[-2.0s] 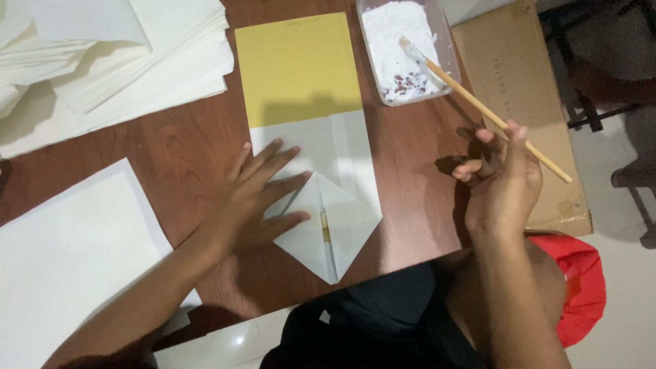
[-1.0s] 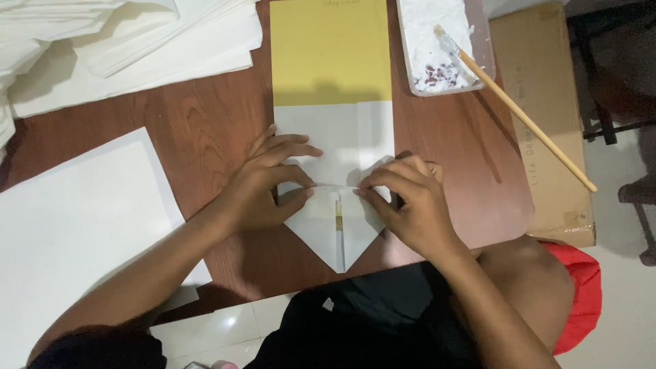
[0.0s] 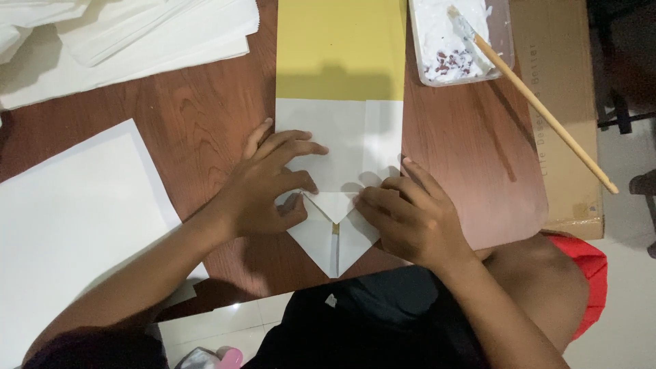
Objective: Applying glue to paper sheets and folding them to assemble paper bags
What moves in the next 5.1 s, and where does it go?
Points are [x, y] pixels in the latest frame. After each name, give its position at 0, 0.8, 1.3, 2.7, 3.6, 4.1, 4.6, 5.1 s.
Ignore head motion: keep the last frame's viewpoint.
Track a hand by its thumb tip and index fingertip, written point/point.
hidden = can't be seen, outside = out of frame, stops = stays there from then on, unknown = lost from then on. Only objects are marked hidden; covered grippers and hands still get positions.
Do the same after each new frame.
wooden glue brush: [533, 99] [533, 99] [533, 99] [533, 99] [522, 123] [647, 57] [640, 76] [632, 97]
yellow cardboard template: [340, 62] [337, 58] [345, 59] [356, 59] [356, 60] [328, 54] [328, 58] [333, 55]
left hand: [301, 194]/[310, 191] [316, 214]/[319, 214] [297, 195]/[304, 200] [323, 202]/[310, 192] [323, 193]/[332, 174] [328, 190]/[330, 166] [309, 188]/[329, 182] [301, 206]/[331, 177]
right hand: [367, 203]/[363, 206] [355, 232]/[340, 216] [344, 254]/[334, 218] [408, 240]/[410, 213] [538, 132]/[533, 115] [607, 130]/[626, 126] outside [606, 72]/[598, 67]

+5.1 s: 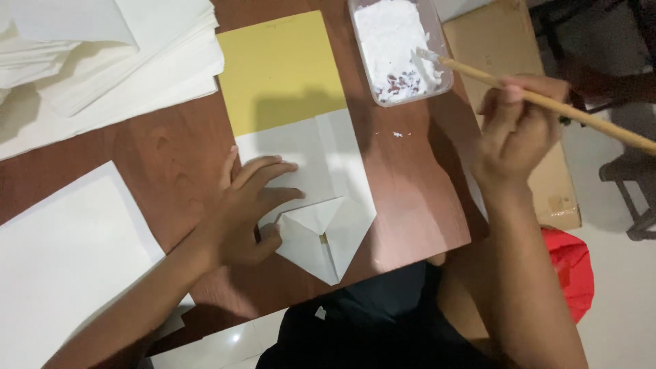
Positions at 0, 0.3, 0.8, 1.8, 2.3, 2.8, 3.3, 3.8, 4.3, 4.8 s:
wooden glue brush: [543, 103] [525, 104] [562, 106] [528, 122] [424, 281] [402, 279] [403, 282] [401, 288] [420, 268] [437, 235]
white folded paper bag: [310, 189] [311, 184] [309, 152] [309, 153] [299, 161] stops
yellow cardboard template: [286, 87] [285, 81] [288, 45] [288, 67] [274, 93] stops
left hand: [271, 229]/[298, 198] [280, 228]/[301, 189] [278, 195]/[301, 174] [290, 207]/[304, 174] [288, 219]/[295, 186] stops
right hand: [517, 84]/[511, 79] [495, 87]/[491, 84] [556, 98]/[544, 84] [620, 138]/[571, 125] [436, 283]/[428, 277] [413, 279]/[408, 276] [382, 258]/[393, 280] [393, 272]/[403, 294] [440, 264]/[432, 284] [474, 233]/[468, 222]

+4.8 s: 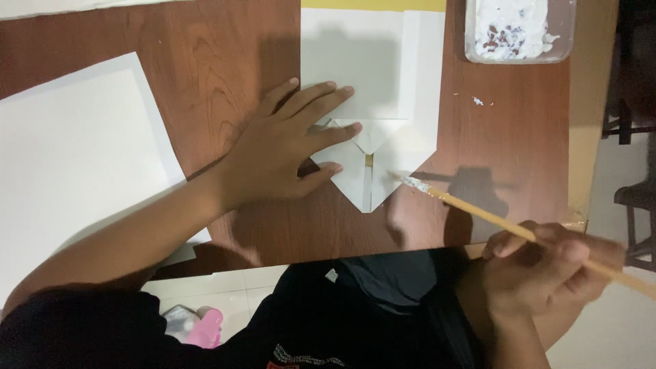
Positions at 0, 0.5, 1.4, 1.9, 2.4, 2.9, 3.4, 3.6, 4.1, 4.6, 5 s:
wooden glue brush: [528, 236] [520, 281] [508, 297] [507, 297] [524, 295] [534, 301] outside [618, 71] [595, 88] [595, 91] [601, 69]
yellow cardboard template: [373, 5] [373, 4] [376, 5] [377, 4] [379, 1] outside outside outside outside outside outside
left hand: [340, 166]/[359, 129] [340, 163]/[357, 127] [339, 165]/[359, 128] [339, 164]/[359, 127] [330, 151]/[359, 128] stops
right hand: [577, 245]/[560, 229] [536, 283]/[482, 267] [505, 272]/[479, 282] [517, 301]/[504, 275] [538, 300]/[516, 278] [514, 277]/[478, 289] outside [624, 77]/[621, 63] [544, 129]/[562, 103] [650, 133]/[603, 111] outside/[635, 96]

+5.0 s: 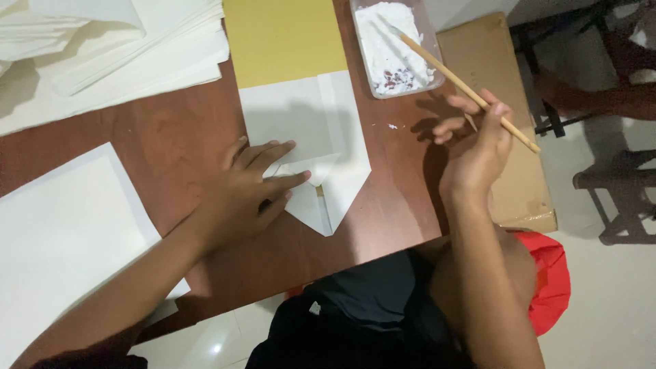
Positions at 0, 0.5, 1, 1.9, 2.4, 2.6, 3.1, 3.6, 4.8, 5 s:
wooden glue brush: [459, 84] [446, 79] stops
white folded paper bag: [308, 149] [306, 144] [304, 142] [307, 137] [309, 141] [310, 143] [306, 139] [304, 140] stops
yellow cardboard template: [288, 46] [286, 50] [284, 62] [289, 55] [293, 51] [294, 52] [289, 52] [287, 56] stops
left hand: [287, 192]/[306, 176] [287, 191]/[307, 174] [293, 212]/[311, 191] [300, 213]/[292, 211] [298, 205]/[292, 205] [300, 211]/[292, 213] [303, 209]/[294, 211] [305, 205]/[297, 206] [298, 194]/[307, 189] [297, 192]/[311, 186]
right hand: [508, 105]/[486, 96] [449, 107]/[436, 101] [352, 203]/[352, 200] [357, 196]/[355, 196] [350, 204]/[352, 207] [349, 205]/[345, 208] [343, 205]/[344, 200] [338, 200]/[344, 198] [337, 189]/[348, 191] [339, 187]/[354, 184]

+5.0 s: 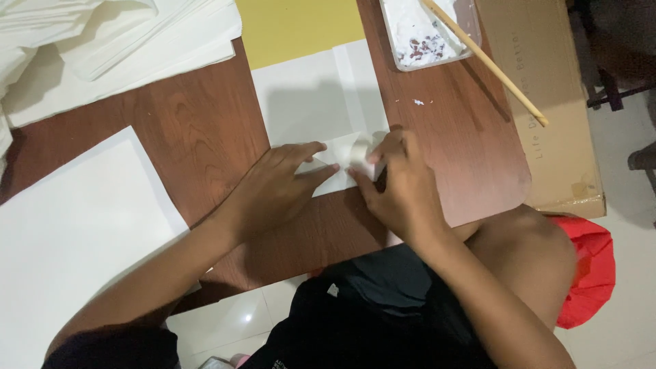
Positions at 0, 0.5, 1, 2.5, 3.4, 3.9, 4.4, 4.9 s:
white folded paper bag: [320, 119] [322, 118] [325, 118] [323, 125] [321, 126] [335, 154] [374, 261] [452, 274]
yellow cardboard template: [301, 31] [301, 27] [302, 28] [306, 32] [301, 34] [309, 44] [340, 133] [424, 110]
left hand: [315, 176]/[329, 171] [315, 181]/[331, 165] [329, 190]/[337, 165] [328, 191]/[325, 139] [330, 214]/[326, 184] [333, 245]/[344, 211] outside/[367, 324] outside/[309, 330]
right hand: [358, 172]/[374, 170] [357, 171]/[386, 135] [351, 172]/[377, 125] [332, 181]/[350, 132] [353, 197]/[358, 186] [414, 240]/[416, 236] [392, 293]/[374, 296] [464, 340]/[454, 319]

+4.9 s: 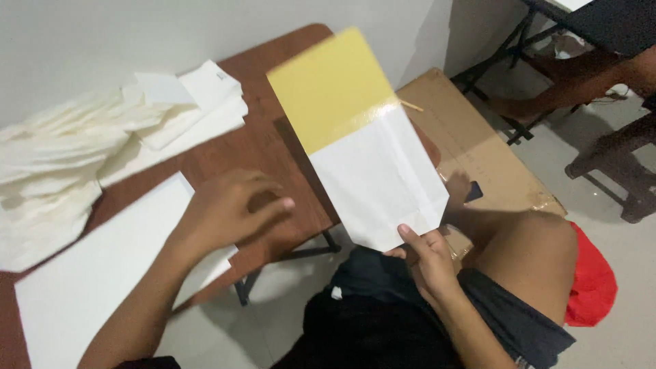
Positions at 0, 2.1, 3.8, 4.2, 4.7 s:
white folded paper bag: [379, 182] [367, 155] hidden hidden hidden
yellow cardboard template: [340, 105] [242, 122] stops
left hand: [284, 208]/[277, 196] [319, 220]/[319, 204] unknown
right hand: [403, 227]/[397, 222] [384, 218]/[381, 223] [387, 190]/[379, 193] [382, 194]/[375, 195] [379, 192]/[372, 193]

